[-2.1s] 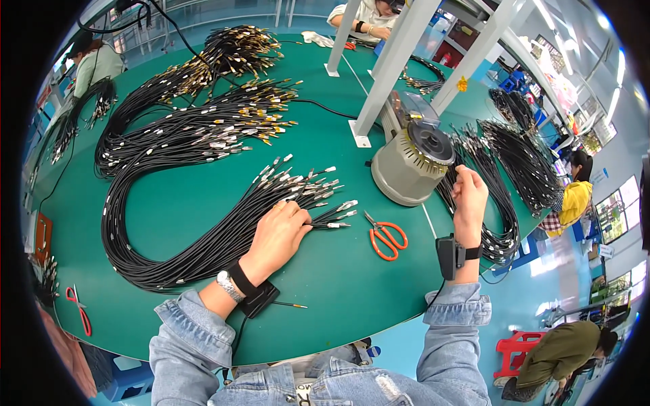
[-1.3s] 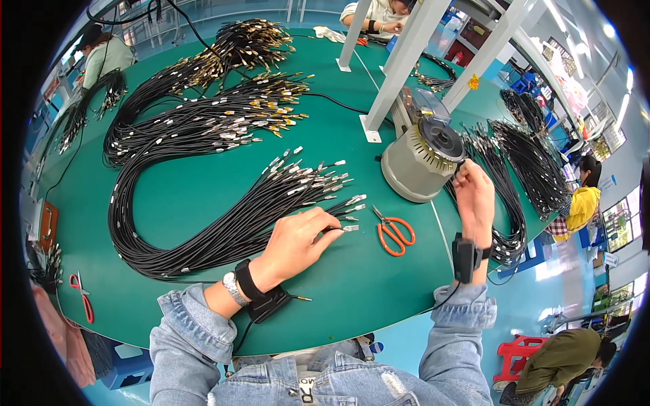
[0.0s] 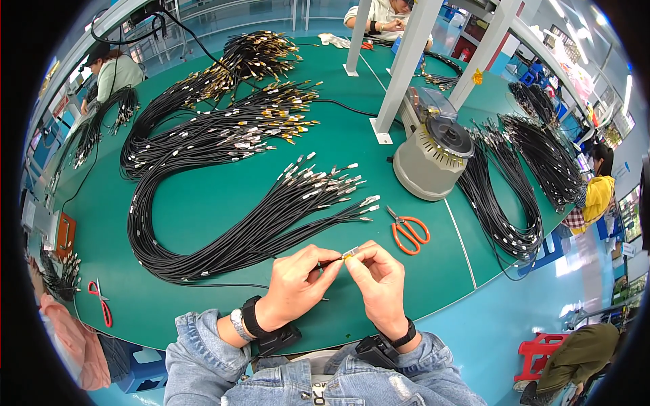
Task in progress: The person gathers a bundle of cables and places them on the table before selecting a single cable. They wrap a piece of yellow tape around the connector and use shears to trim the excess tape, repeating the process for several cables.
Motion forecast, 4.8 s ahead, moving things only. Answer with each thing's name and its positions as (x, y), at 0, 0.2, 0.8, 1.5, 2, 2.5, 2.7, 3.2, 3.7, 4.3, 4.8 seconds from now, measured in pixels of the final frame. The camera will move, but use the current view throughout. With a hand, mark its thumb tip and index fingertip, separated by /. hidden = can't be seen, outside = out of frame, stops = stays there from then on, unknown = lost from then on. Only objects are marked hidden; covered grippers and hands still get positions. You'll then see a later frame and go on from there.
black cable with metal connector: (327, 262) (328, 262) (329, 263) (331, 264) (330, 262) (323, 264) (322, 264) (323, 263) (323, 264) (326, 268) (322, 275)
piece of yellow tape: (347, 257) (348, 257) (348, 258) (348, 258) (345, 256) (339, 259) (338, 259) (338, 256) (337, 256) (338, 261) (333, 271)
left hand: (338, 264)/(337, 255) (339, 263)/(336, 256) (337, 266)/(337, 254) (331, 264)/(341, 253) (336, 266)/(334, 257) (328, 262)/(325, 265) (327, 261)/(323, 265) (326, 262)/(326, 268) (326, 258)/(331, 270) (326, 259)/(329, 278) (327, 267)/(325, 292)
right hand: (348, 263)/(350, 263) (349, 263)/(349, 263) (348, 262)/(349, 263) (347, 268)/(346, 265) (345, 264)/(342, 260) (341, 268)/(340, 254) (342, 269)/(341, 258) (340, 265)/(340, 263) (339, 267)/(339, 264) (338, 268)/(339, 265) (333, 271)/(335, 266)

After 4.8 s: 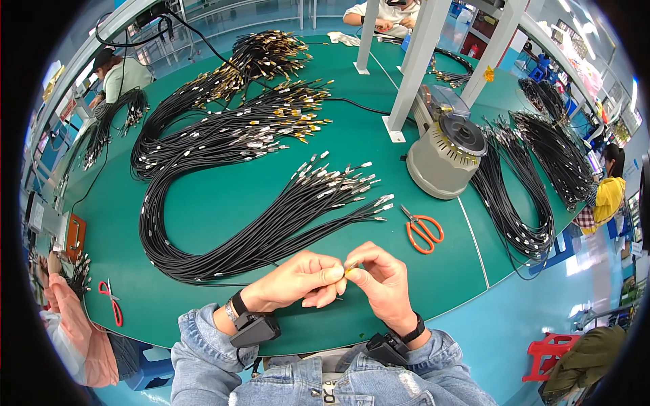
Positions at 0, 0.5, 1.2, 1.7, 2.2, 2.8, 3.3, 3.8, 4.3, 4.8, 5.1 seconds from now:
black cable with metal connector: (337, 275) (336, 282) (347, 296) (344, 315) (361, 304) stops
black cable with metal connector: hidden hidden hidden hidden hidden (327, 233) (367, 259) (368, 269) stops
piece of yellow tape: (348, 272) (351, 279) (362, 293) (367, 324) (375, 310) stops
piece of yellow tape: hidden hidden hidden hidden (474, 155) (439, 225) (392, 267) (387, 264) stops
left hand: (342, 268)/(340, 292) (347, 280)/(343, 300) (364, 296)/(359, 305) (319, 307)/(320, 297) (325, 263)/(324, 253) (334, 237)/(329, 230) (380, 265)/(380, 261) (376, 271)/(376, 267) (375, 271)/(376, 267) (378, 273)/(376, 270) (375, 267)/(368, 273)
right hand: (348, 272)/(350, 266) (361, 270)/(352, 270) (370, 294)/(370, 285) (477, 191)/(472, 190) (482, 155)/(478, 162) (445, 224)/(441, 236) (392, 273)/(395, 272) (385, 273)/(389, 274) (385, 271)/(389, 273) (386, 272)/(389, 271) (382, 275)/(383, 269)

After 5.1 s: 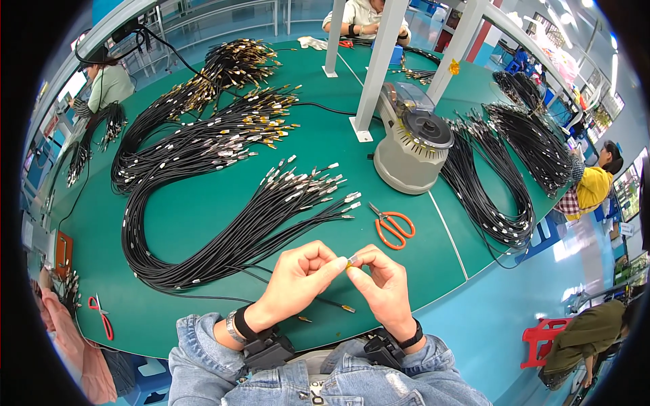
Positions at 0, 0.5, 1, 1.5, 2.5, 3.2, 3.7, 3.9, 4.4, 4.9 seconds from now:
black cable with metal connector: (335, 269) (335, 268) (331, 264) (329, 265) (328, 271) (317, 280) (338, 276) (344, 280) (334, 278) (346, 293)
piece of yellow tape: (349, 264) (350, 265) (345, 258) (343, 260) (340, 265) (329, 275) (352, 275) (358, 280) (364, 274) (367, 294)
left hand: (340, 264)/(335, 271) (342, 268)/(339, 267) (328, 265)/(336, 255) (332, 266)/(332, 260) (329, 265)/(333, 282) (324, 274)/(321, 299) (345, 280)/(342, 278) (348, 286)/(345, 287) (314, 291)/(315, 280) (307, 260)/(305, 251)
right hand: (350, 272)/(350, 265) (354, 259)/(352, 265) (349, 266)/(347, 270) (345, 270)/(345, 270) (338, 273)/(345, 270) (336, 271)/(329, 269) (356, 278)/(350, 269) (356, 286)/(354, 276) (418, 215)/(415, 209) (439, 148)/(436, 155)

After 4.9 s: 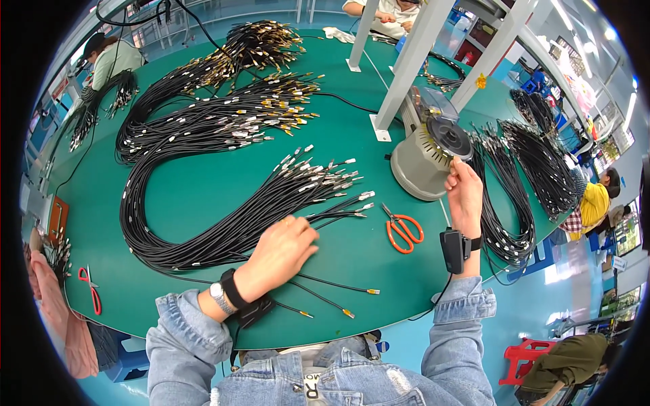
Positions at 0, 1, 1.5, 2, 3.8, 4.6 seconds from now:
black cable with metal connector: hidden (368, 253) (367, 262) (356, 255) (363, 264) (366, 266)
piece of yellow tape: (453, 159) (411, 272) (413, 250) (418, 240) (380, 264) (381, 263)
left hand: (314, 254)/(313, 244) (381, 259)/(383, 250) (382, 266)/(381, 260) (335, 260)/(335, 250) (368, 267)/(372, 260) (368, 269)/(373, 262)
right hand: (458, 159)/(454, 165) (410, 275)/(410, 275) (398, 265)/(411, 249) (400, 258)/(416, 239) (379, 272)/(379, 272) (381, 271)/(381, 272)

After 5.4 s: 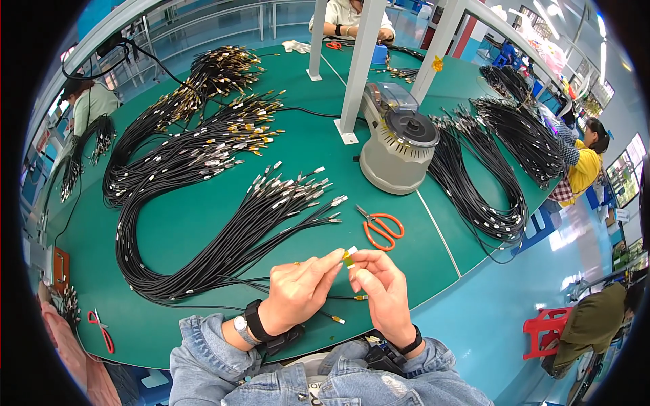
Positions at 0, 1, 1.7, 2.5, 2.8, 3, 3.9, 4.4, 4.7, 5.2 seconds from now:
black cable with metal connector: (335, 263) (334, 270) (337, 271) (336, 275) (338, 270) (341, 270) (344, 282) stops
black cable with metal connector: hidden hidden hidden hidden hidden hidden hidden (311, 225) (323, 228) (331, 262)
piece of yellow tape: (348, 260) (348, 266) (351, 266) (347, 272) (350, 264) (352, 265) (370, 287) (370, 287) (370, 287) hidden
piece of yellow tape: hidden hidden hidden hidden hidden hidden (410, 146) (398, 194) (374, 239) (358, 266)
left hand: (335, 265)/(342, 251) (338, 270)/(336, 272) (339, 267)/(339, 277) (336, 266)/(335, 293) (341, 262)/(342, 288) (339, 265)/(341, 289) (295, 237)/(293, 229) (294, 236)/(293, 229) (316, 235)/(313, 230) (342, 264)/(343, 258)
right hand: (357, 271)/(351, 262) (351, 273)/(350, 269) (352, 272)/(354, 272) (350, 271)/(347, 265) (349, 265)/(345, 261) (348, 269)/(344, 264) (415, 145)/(414, 155) (405, 193)/(400, 202) (378, 242)/(376, 247) (356, 270)/(359, 275)

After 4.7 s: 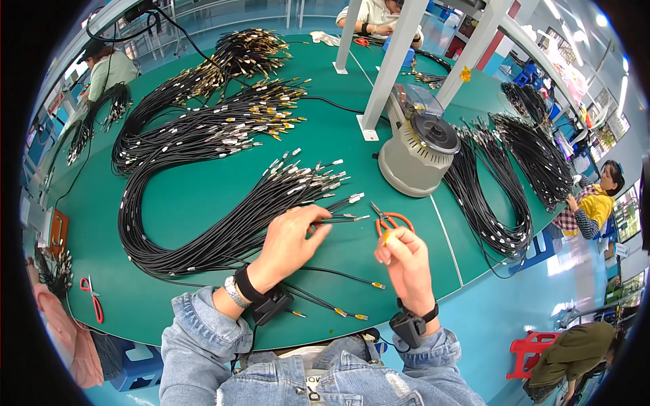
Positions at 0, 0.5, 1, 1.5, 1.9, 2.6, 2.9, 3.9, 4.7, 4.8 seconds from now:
black cable with metal connector: (335, 220) (341, 255) (342, 256) (343, 257) (344, 258) (345, 255) (345, 256) (341, 259) stops
piece of yellow tape: (386, 236) (367, 262) (362, 259) (361, 257) (361, 259) (361, 255) (358, 256) (356, 256) stops
left hand: (327, 226)/(325, 220) (352, 258)/(353, 253) (348, 258)/(352, 253) (347, 260)/(352, 254) (350, 262)/(354, 255) (340, 261)/(356, 248) (339, 260)/(353, 247) (347, 260)/(346, 260) (344, 254)/(342, 266) (343, 254)/(342, 267)
right hand: (391, 240)/(387, 245) (365, 266)/(368, 271) (361, 263)/(361, 266) (361, 263)/(361, 266) (361, 263)/(360, 265) (360, 266)/(359, 264) (358, 266)/(357, 263) (355, 263)/(356, 259) stops

